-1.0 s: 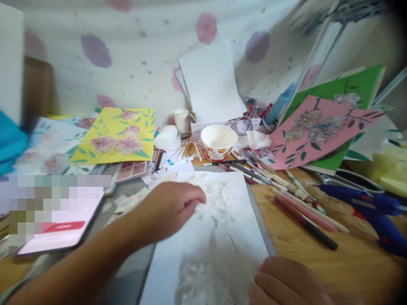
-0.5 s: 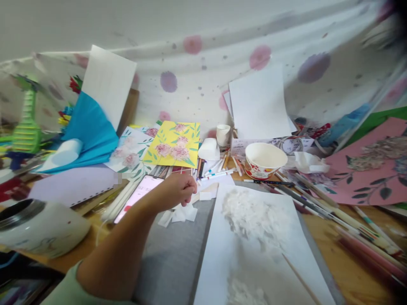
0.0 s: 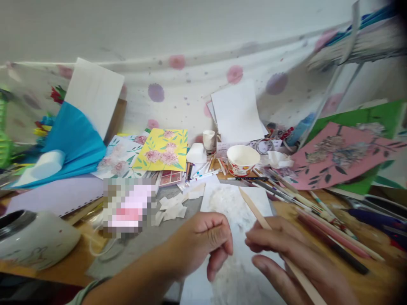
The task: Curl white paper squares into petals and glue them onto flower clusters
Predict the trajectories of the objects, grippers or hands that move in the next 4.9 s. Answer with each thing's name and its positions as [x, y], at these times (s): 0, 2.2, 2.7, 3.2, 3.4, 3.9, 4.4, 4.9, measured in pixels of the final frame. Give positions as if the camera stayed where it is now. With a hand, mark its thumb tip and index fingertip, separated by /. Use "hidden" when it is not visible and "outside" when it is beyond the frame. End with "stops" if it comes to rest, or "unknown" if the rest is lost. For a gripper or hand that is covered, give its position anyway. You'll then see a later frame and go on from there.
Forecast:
pointed wooden craft stick: [281, 248] hidden hidden [319, 250] [297, 235] [309, 263] [304, 239] [288, 241]
white paper square: hidden hidden [179, 214] [220, 217] [261, 231] [252, 231] [261, 238] [262, 246]
left hand: [233, 226]/[229, 250] outside/[120, 290] [173, 212]/[181, 210] [219, 216]/[213, 216] [263, 238]/[251, 229] [252, 229]/[253, 235] [257, 237]/[256, 241] [255, 248]/[254, 253]

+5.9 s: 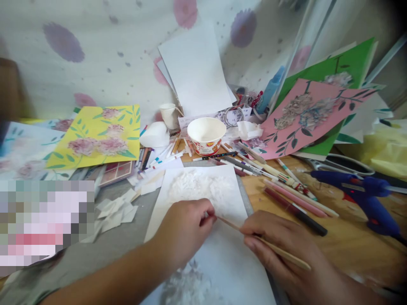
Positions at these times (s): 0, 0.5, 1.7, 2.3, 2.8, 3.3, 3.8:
pointed wooden craft stick: [262, 242] [249, 260] [255, 216] [273, 190] [248, 227] [221, 230] [222, 234]
white paper square: [214, 218] [214, 221] [225, 231] [203, 203] [208, 213] [208, 214] hidden
left hand: [211, 218]/[212, 224] [208, 224]/[218, 226] [224, 243]/[221, 226] [195, 201]/[194, 208] [205, 208]/[206, 214] [204, 217]/[214, 212] [203, 219]/[205, 226]
right hand: [250, 236]/[246, 248] [244, 250]/[235, 263] [237, 228]/[244, 236] [267, 190]/[245, 174] [237, 223]/[234, 240] [233, 247]/[231, 266] [234, 256]/[235, 272]

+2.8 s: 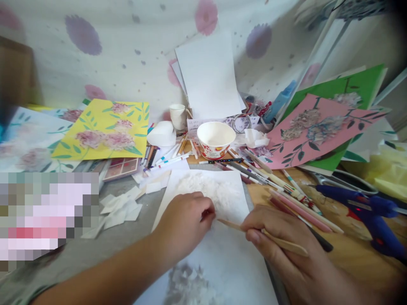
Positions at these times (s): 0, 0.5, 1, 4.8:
pointed wooden craft stick: [262, 236] [229, 237] [228, 240] hidden
left hand: [212, 212]/[212, 219] [210, 221]/[221, 217] [209, 224]/[211, 231] [119, 215]/[134, 202]
right hand: [251, 231]/[247, 248] [241, 255]/[239, 275] [242, 265]/[242, 281] unknown

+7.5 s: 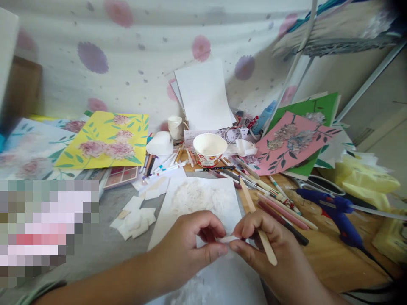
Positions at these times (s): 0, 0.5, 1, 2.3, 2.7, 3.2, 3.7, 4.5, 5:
pointed wooden craft stick: [258, 223] [260, 226] [263, 228] [257, 237] [252, 233] [270, 193] [239, 199] [240, 220] [246, 226]
white paper square: [227, 240] [227, 250] [227, 243] [231, 258] [217, 258] [204, 232] [205, 235] [209, 223] [201, 234]
left hand: [228, 247]/[223, 242] [229, 251]/[221, 250] [232, 255]/[226, 237] [221, 271]/[224, 239] [211, 251]/[210, 256] [210, 209]/[206, 214] [214, 223]/[212, 225] [208, 222]/[211, 221] [198, 226]/[198, 222]
right hand: [234, 242]/[245, 241] [236, 243]/[244, 245] [239, 248]/[253, 249] [243, 261]/[251, 265] [240, 249]/[241, 254] [269, 194]/[251, 183] [232, 192]/[238, 211] [232, 217]/[237, 232] [239, 227]/[238, 240]

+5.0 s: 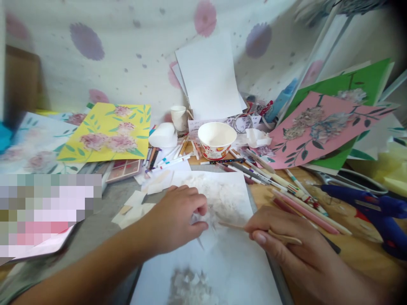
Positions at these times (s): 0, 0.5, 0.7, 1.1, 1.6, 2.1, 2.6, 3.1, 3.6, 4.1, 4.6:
pointed wooden craft stick: [261, 232] [262, 235] [264, 236] [265, 241] [271, 219] [246, 211] [244, 208] [243, 204] [242, 203] [291, 223] [302, 258]
white paper square: [207, 235] [213, 232] [211, 228] [219, 226] hidden hidden hidden hidden hidden hidden hidden
left hand: [203, 225]/[203, 221] [202, 228]/[207, 233] [198, 219]/[203, 224] [209, 217]/[213, 222] [214, 222]/[214, 228] [215, 219]/[217, 223] [221, 219]/[222, 222] [215, 212]/[219, 213] [216, 216]/[219, 219] [220, 244]/[218, 231] [202, 220]/[201, 230]
right hand: [252, 233]/[251, 248] [255, 238]/[254, 253] [258, 239]/[260, 257] [258, 242]/[250, 255] [264, 216]/[261, 230] [238, 202]/[247, 221] [234, 198]/[249, 219] [233, 191]/[239, 211] [233, 191]/[241, 211] [288, 207]/[286, 231] [304, 261]/[286, 258]

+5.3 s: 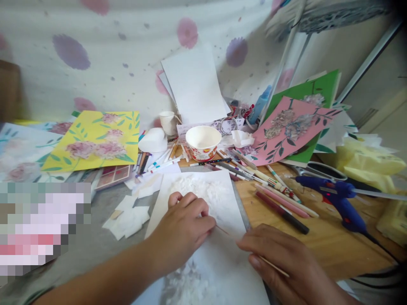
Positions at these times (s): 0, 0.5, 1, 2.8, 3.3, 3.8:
pointed wooden craft stick: [252, 251] [256, 237] [260, 223] hidden hidden hidden
left hand: [209, 224]/[211, 231] [208, 226]/[209, 232] [205, 224]/[216, 225] [135, 202]/[144, 197] [125, 204]/[130, 197] [174, 213]/[173, 208]
right hand: [252, 257]/[237, 252] [260, 242]/[245, 240] [258, 222]/[248, 229] unknown

